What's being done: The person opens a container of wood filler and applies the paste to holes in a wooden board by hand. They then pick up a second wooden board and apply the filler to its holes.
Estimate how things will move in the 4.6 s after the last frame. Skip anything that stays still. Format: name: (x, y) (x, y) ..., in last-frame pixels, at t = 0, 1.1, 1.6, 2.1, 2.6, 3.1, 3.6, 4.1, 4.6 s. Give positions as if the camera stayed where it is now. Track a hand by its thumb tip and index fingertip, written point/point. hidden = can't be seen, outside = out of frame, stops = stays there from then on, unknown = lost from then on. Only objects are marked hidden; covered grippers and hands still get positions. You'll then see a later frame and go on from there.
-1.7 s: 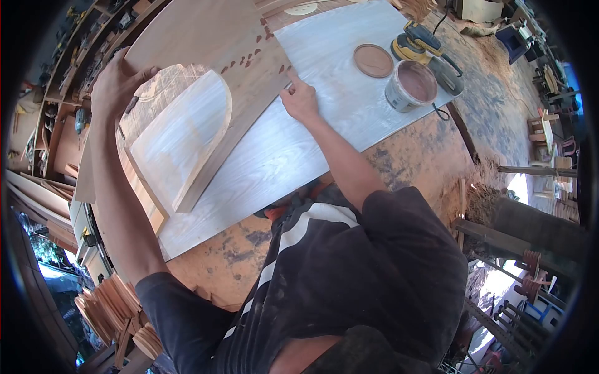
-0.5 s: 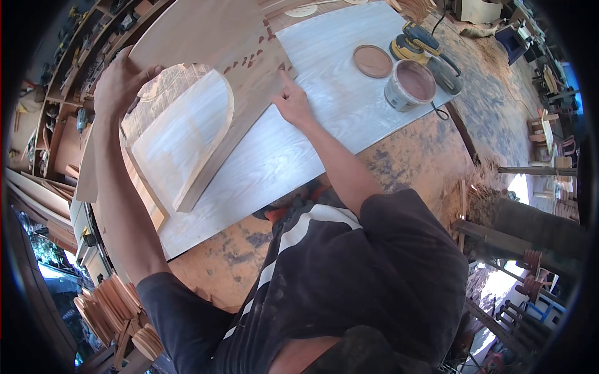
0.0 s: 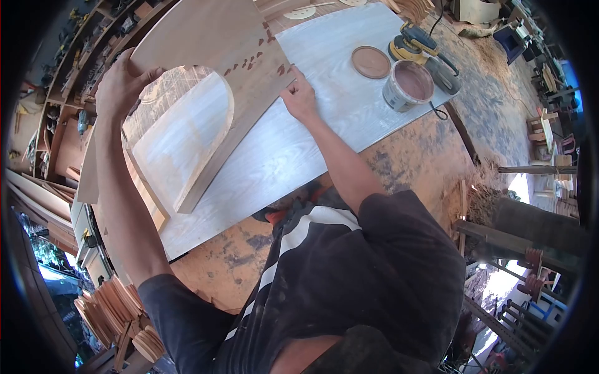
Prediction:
right hand: (283, 92)/(292, 67) (289, 85)/(291, 59) (291, 81)/(291, 55) (291, 84)/(286, 62) (292, 78)/(286, 63) (287, 73)/(285, 61) (284, 72)/(290, 60) (276, 81)/(280, 59) (277, 86)/(278, 62)

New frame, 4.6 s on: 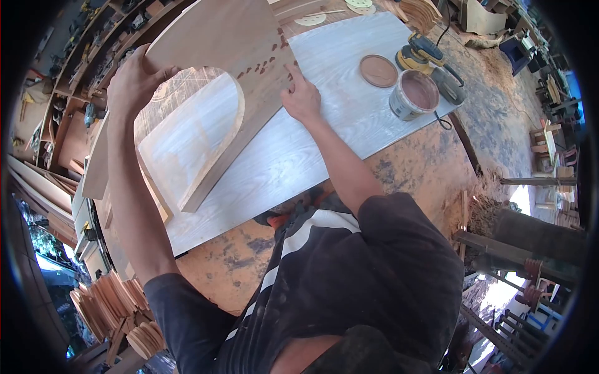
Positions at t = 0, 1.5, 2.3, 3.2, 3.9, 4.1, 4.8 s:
right hand: (287, 91)/(288, 67) (283, 89)/(285, 68) (259, 105)/(253, 83) (255, 108)/(246, 86) (248, 114)/(240, 90) (254, 112)/(247, 89) (253, 115)/(246, 91)

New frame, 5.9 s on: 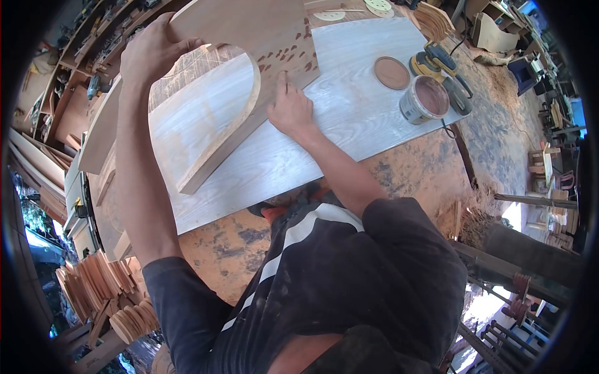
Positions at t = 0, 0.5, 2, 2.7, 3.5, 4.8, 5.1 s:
left hand: (203, 43)/(175, 16) (203, 44)/(175, 16) (195, 42)/(171, 14) (186, 45)/(165, 14) (191, 47)/(168, 15) stops
right hand: (275, 102)/(285, 76) (279, 103)/(286, 77) (419, 123)/(427, 104) (291, 100)/(295, 81) (287, 97)/(288, 79) (289, 98)/(292, 77) (290, 96)/(293, 75)

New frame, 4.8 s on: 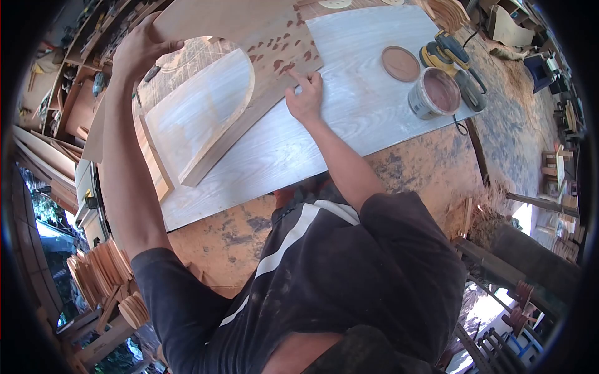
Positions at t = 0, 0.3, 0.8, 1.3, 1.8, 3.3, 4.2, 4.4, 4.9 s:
right hand: (290, 90)/(292, 69) (291, 89)/(294, 67) (284, 93)/(285, 73) (278, 99)/(279, 78) (277, 109)/(277, 84) (273, 109)/(272, 85) (279, 108)/(271, 87) (278, 103)/(270, 81) (266, 116)/(264, 92)

